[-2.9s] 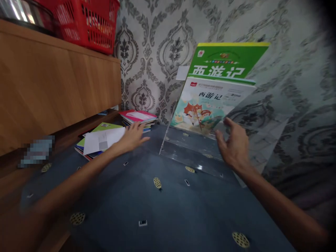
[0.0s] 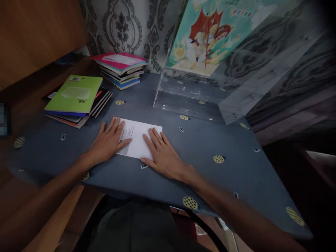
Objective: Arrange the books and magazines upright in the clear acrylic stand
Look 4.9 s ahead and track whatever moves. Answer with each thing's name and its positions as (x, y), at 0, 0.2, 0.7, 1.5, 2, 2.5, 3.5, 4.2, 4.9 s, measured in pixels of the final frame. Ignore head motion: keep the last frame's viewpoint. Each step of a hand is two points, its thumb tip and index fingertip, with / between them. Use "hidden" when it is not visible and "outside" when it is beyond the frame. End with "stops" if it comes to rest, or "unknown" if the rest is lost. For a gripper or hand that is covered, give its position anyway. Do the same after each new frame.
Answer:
white booklet with grey lines: (135, 139) (137, 142) (140, 137) (162, 119) (139, 132) (142, 135) (146, 137) (145, 141) (143, 142)
left hand: (129, 138)/(124, 122) (132, 146)/(132, 131) (130, 153)/(139, 152) (132, 118)/(129, 132) (120, 121)/(116, 116) (147, 121)/(157, 116) (124, 137)/(115, 141) (133, 130)/(136, 121) (133, 130)/(135, 122)
right hand: (138, 160)/(141, 137) (145, 164)/(145, 143) (151, 167)/(148, 147) (170, 132)/(164, 121) (149, 125)/(150, 115) (152, 126)/(156, 115) (166, 125)/(161, 124) (136, 126)/(133, 115) (147, 169)/(146, 149)

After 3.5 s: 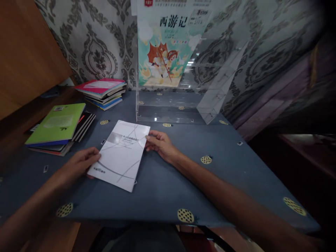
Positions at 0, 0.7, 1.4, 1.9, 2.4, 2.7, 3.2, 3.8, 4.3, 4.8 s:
white booklet with grey lines: (122, 153) (129, 156) (127, 156) (124, 150) (125, 149) (126, 149) (124, 151) (122, 151) (126, 151) (127, 152)
left hand: (105, 157)/(98, 162) (118, 147)/(121, 138) (118, 147)/(120, 138) (123, 145)/(123, 147) unknown
right hand: (144, 137)/(142, 136) (120, 142)/(116, 132) (134, 186)/(132, 164) (138, 161)/(135, 148) (118, 174)/(114, 159) (142, 149)/(138, 141) (138, 160)/(134, 149) (138, 161)/(134, 150) (142, 148)/(142, 142) (146, 153)/(152, 146)

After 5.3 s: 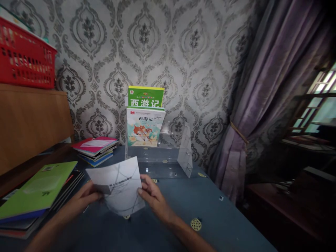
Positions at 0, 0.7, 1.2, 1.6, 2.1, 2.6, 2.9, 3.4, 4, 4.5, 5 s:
white booklet with grey lines: (119, 187) (124, 180) (126, 176) (126, 177) (134, 163) (148, 133) (148, 123) (146, 129) stops
left hand: (104, 195)/(108, 189) (112, 187)/(112, 178) (114, 180)/(113, 181) (112, 182)/(112, 184) (118, 168)/(118, 171) (129, 134)/(129, 137) (131, 126)/(130, 130) (130, 131)/(129, 135) (130, 131)/(130, 131) stops
right hand: (136, 191)/(133, 183) (138, 190)/(134, 189) (140, 181)/(136, 181) (139, 182)/(135, 181) (146, 166)/(144, 169) (158, 135)/(154, 134) (159, 128)/(157, 129) (158, 131)/(157, 132) (156, 132)/(156, 131) (157, 131)/(161, 127) (156, 131)/(157, 132)

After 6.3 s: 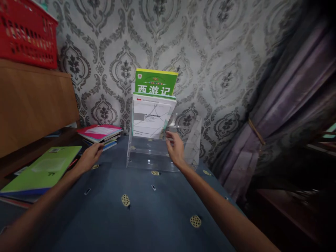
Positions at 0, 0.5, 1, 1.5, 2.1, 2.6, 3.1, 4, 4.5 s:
green book with guitar-playing boy on cover: (46, 168) (46, 168) (46, 168) (46, 168) (46, 168) (55, 179) (55, 187) (100, 205) (102, 208)
left hand: (103, 149)/(105, 148) (111, 139)/(116, 138) (130, 126)/(131, 114) (133, 111)/(132, 105) (80, 151)/(72, 142) (70, 172)/(63, 159) unknown
right hand: (166, 139)/(164, 133) (148, 156)/(143, 152) (159, 134)/(165, 126) (179, 110)/(170, 112) (146, 155)/(144, 151) (100, 191)/(95, 186) (75, 189)/(79, 180) (123, 194)/(111, 195) (93, 188)/(80, 177)

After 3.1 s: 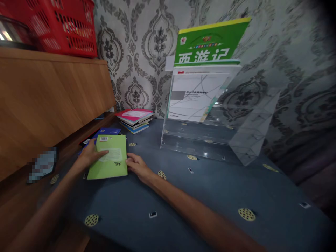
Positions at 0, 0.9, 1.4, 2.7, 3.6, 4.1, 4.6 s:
green book with guitar-playing boy on cover: (109, 156) (142, 176) (143, 179) (142, 177) (143, 176) (141, 179) (141, 179)
right hand: (122, 160)/(124, 154) (161, 171)/(150, 171) (134, 162)/(124, 152) (161, 180)/(153, 169) (158, 182)/(154, 166) (132, 202)/(132, 172) (149, 194)/(146, 177)

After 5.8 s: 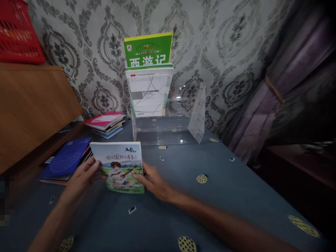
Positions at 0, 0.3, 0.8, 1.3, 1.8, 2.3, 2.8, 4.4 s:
green book with guitar-playing boy on cover: (121, 167) (122, 171) (125, 158) (129, 155) (130, 138) (137, 141) (146, 113) (153, 89)
left hand: (104, 161)/(107, 156) (109, 147)/(112, 153) (105, 147)/(112, 147) (123, 158)/(120, 155) (122, 135)/(121, 139) (126, 141)/(129, 140) (132, 116)/(125, 123) (136, 96)/(134, 100)
right hand: (133, 173)/(127, 162) (127, 179)/(119, 177) (136, 164)/(129, 161) (141, 162)/(136, 150) (141, 142)/(137, 138) (150, 135)/(145, 135) (163, 110)/(159, 111) (169, 88)/(164, 84)

